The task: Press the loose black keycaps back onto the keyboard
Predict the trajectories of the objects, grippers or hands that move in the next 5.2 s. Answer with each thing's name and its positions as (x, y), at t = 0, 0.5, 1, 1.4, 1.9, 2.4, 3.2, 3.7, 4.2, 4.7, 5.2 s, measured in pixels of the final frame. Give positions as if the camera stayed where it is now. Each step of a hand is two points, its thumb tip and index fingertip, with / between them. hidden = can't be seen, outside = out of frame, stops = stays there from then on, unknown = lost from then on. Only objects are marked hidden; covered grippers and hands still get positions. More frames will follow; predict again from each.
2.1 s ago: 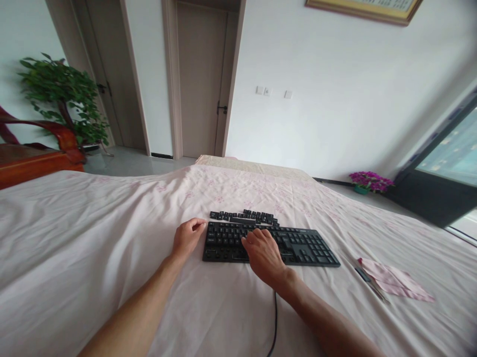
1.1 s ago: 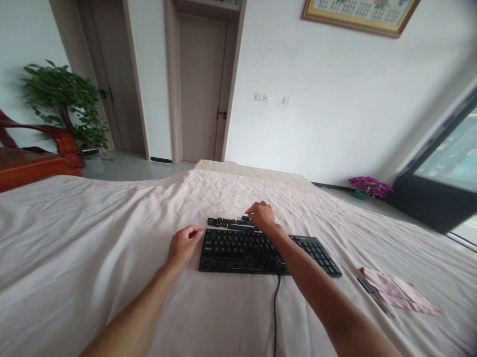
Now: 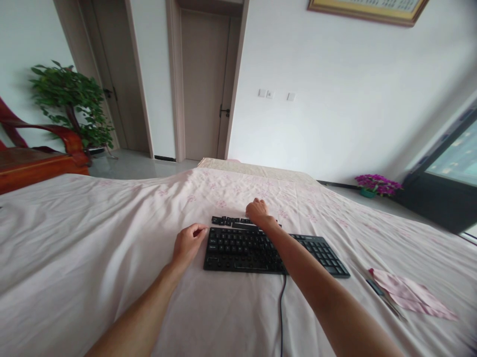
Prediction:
small black keycap: (247, 213) (244, 220) (252, 247) (251, 248) (251, 248) (251, 248) (251, 248) hidden hidden hidden hidden
right hand: (249, 214)/(249, 215) (246, 219)/(244, 221) (254, 252)/(250, 249) (251, 254)/(250, 252) (252, 255)/(250, 252) (253, 253)/(251, 252) (257, 259)/(249, 251) (258, 261)/(247, 252) (264, 218)/(257, 218) (256, 215)/(256, 217) (253, 215)/(254, 215)

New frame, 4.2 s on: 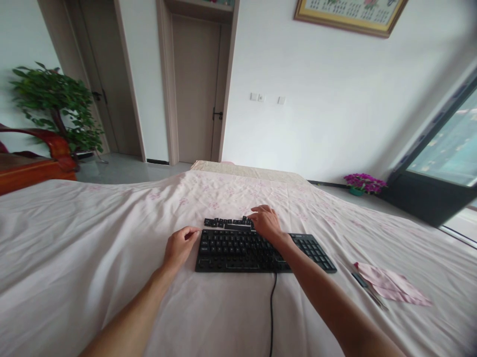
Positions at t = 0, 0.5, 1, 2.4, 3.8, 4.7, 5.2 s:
small black keycap: (244, 217) (245, 216) (245, 215) (250, 248) hidden hidden hidden
right hand: (255, 218)/(248, 218) (248, 215)/(249, 217) (245, 216)/(246, 216) (250, 255)/(250, 252) (263, 248)/(253, 244) (277, 241)/(269, 234) (277, 241)/(269, 234)

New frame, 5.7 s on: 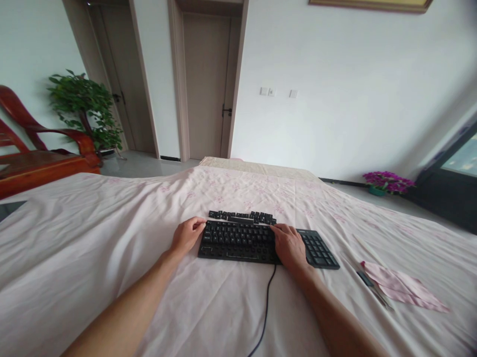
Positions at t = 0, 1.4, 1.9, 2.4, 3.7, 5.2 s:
small black keycap: (253, 213) (253, 213) (253, 213) (253, 213) (255, 209) (258, 237)
right hand: (278, 235)/(270, 227) (278, 235)/(270, 226) (278, 234)/(271, 227) (278, 234)/(270, 227) (258, 208)/(258, 212) (260, 235)/(258, 239)

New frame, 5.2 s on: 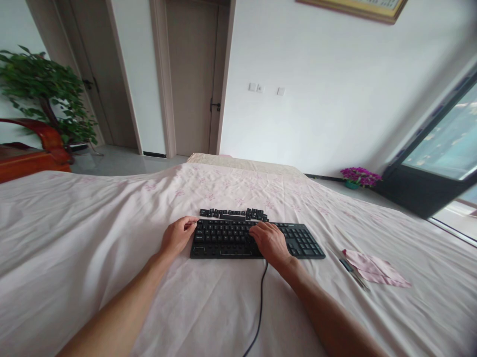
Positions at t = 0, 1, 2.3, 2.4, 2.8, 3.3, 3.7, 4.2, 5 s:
right hand: (253, 232)/(251, 235) (249, 238)/(248, 236) stops

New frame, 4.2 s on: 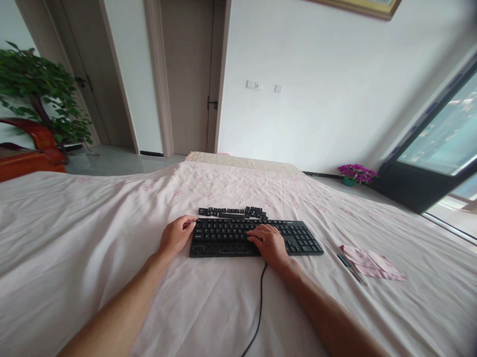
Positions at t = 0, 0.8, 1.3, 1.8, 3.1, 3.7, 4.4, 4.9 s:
small black keycap: (247, 208) (247, 208) (247, 208) (247, 208) (250, 205) (247, 211) (249, 227) (255, 234)
right hand: (250, 236)/(247, 235) (249, 238)/(247, 238) (251, 238)/(251, 243) (258, 246)/(251, 246) (253, 205)/(251, 206) (248, 213)/(247, 214) (252, 231)/(247, 230) (258, 235)/(253, 234)

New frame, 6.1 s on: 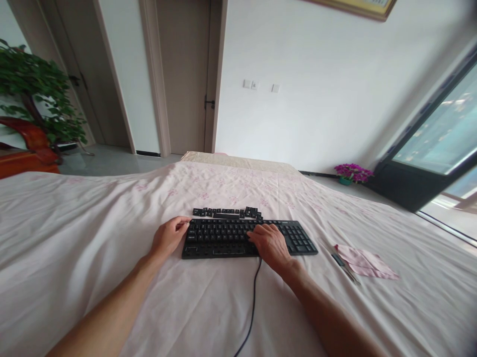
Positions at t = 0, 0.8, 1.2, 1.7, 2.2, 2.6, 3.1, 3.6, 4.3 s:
small black keycap: (248, 208) (248, 208) (248, 208) (252, 205) (248, 206) (246, 211) (249, 227) (251, 227) (253, 229)
right hand: (250, 237)/(247, 237) (257, 243)/(248, 240) (257, 244)/(249, 244) (255, 204)/(254, 207) (249, 207)/(249, 207) (248, 208)/(247, 210) (252, 226)/(251, 229) (254, 229)/(249, 227) (256, 231)/(251, 228)

